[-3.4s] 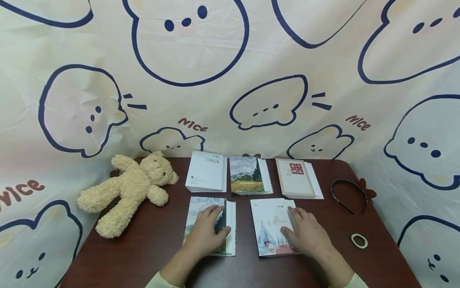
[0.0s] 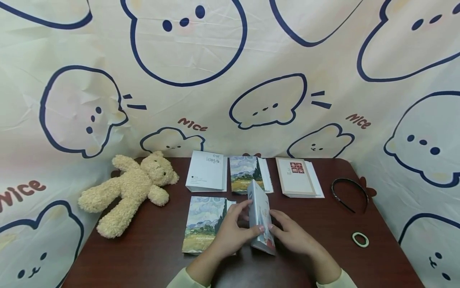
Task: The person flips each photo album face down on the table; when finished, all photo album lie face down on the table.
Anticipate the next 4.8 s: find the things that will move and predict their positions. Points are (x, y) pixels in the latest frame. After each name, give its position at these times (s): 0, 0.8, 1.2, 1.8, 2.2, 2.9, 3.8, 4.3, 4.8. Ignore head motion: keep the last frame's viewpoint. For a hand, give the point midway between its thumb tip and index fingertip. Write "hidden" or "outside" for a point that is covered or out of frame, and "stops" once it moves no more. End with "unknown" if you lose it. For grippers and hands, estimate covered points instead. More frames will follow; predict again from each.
pastel illustrated photo album with blue spine: (262, 218) (260, 216) (265, 216) (270, 216) (273, 216) (279, 217) (278, 221) (277, 223) (276, 224)
left hand: (253, 212) (258, 210) (261, 212) (263, 215) (264, 219) (270, 229) (265, 233) (264, 232) (261, 230)
right hand: (264, 217) (260, 210) (264, 204) (270, 201) (273, 206) (285, 210) (293, 215) (293, 221) (291, 222)

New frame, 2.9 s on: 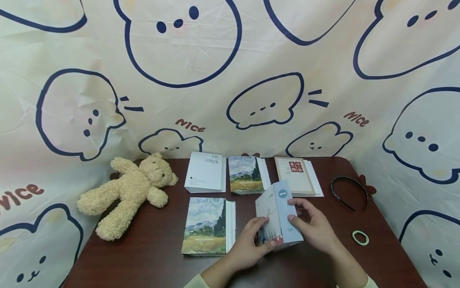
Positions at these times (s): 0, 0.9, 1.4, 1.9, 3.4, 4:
left hand: (269, 228) (265, 233) (263, 232) (260, 230) (201, 217) (188, 218)
right hand: (284, 210) (292, 214) (292, 220) (291, 222) (232, 218) (217, 225)

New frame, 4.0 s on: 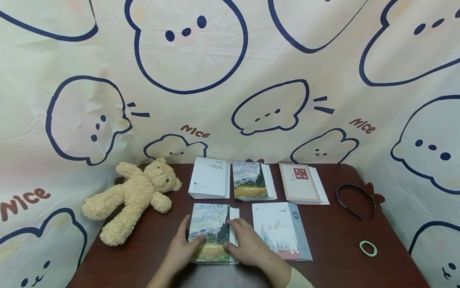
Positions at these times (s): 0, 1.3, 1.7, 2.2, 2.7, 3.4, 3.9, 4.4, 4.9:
wheat field painting photo album: (213, 233) (204, 232) (204, 232) (203, 230) (202, 230) (209, 228) (221, 229) (229, 230) (232, 231)
left hand: (191, 224) (183, 219) (184, 219) (187, 217) (189, 217) (199, 218) (210, 222) (218, 227) (220, 232)
right hand: (220, 231) (211, 233) (209, 233) (206, 232) (204, 233) (212, 221) (224, 214) (233, 215) (242, 216)

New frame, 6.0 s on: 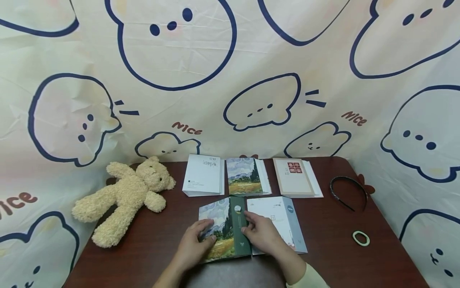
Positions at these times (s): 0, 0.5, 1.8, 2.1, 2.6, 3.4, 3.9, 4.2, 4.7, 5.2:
white photo album with black lettering: (204, 175) (204, 175) (204, 175) (204, 175) (204, 175) (203, 176) (202, 177) (199, 175) (197, 173) (193, 172)
left hand: (211, 229) (206, 228) (185, 208) (180, 200) (178, 190) (184, 187) (182, 187) (180, 185) (179, 180) (182, 178)
right hand: (238, 220) (234, 222) (222, 212) (216, 203) (207, 190) (203, 188) (203, 188) (200, 186) (197, 184) (196, 183)

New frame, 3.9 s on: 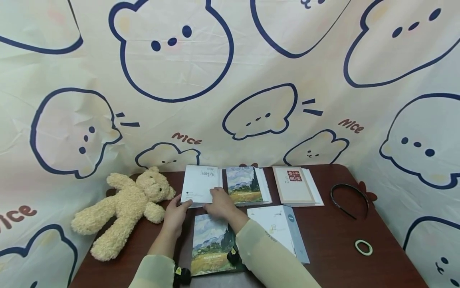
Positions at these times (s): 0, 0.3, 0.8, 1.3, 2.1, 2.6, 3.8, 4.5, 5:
white photo album with black lettering: (202, 186) (198, 184) (196, 182) (193, 181) (192, 181) (196, 181) (209, 182) (206, 185) (204, 188)
left hand: (182, 197) (180, 194) (179, 189) (182, 187) (185, 187) (190, 188) (201, 198) (199, 202) (196, 204)
right hand: (203, 197) (200, 195) (197, 193) (195, 192) (195, 189) (199, 182) (211, 182) (216, 187) (214, 191)

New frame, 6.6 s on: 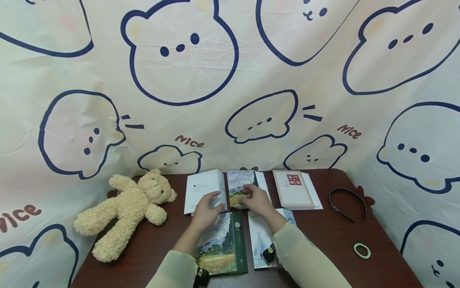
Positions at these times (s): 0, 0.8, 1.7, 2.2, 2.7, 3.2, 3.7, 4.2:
wheat field painting photo album: (246, 189) (245, 188) (245, 188) (244, 188) (243, 187) (238, 185) (236, 182) (235, 181)
left hand: (217, 198) (230, 195) (232, 193) (232, 193) (233, 192) (228, 188) (228, 185) (228, 183)
right hand: (237, 192) (249, 192) (251, 194) (250, 194) (248, 193) (242, 193) (239, 191) (237, 190)

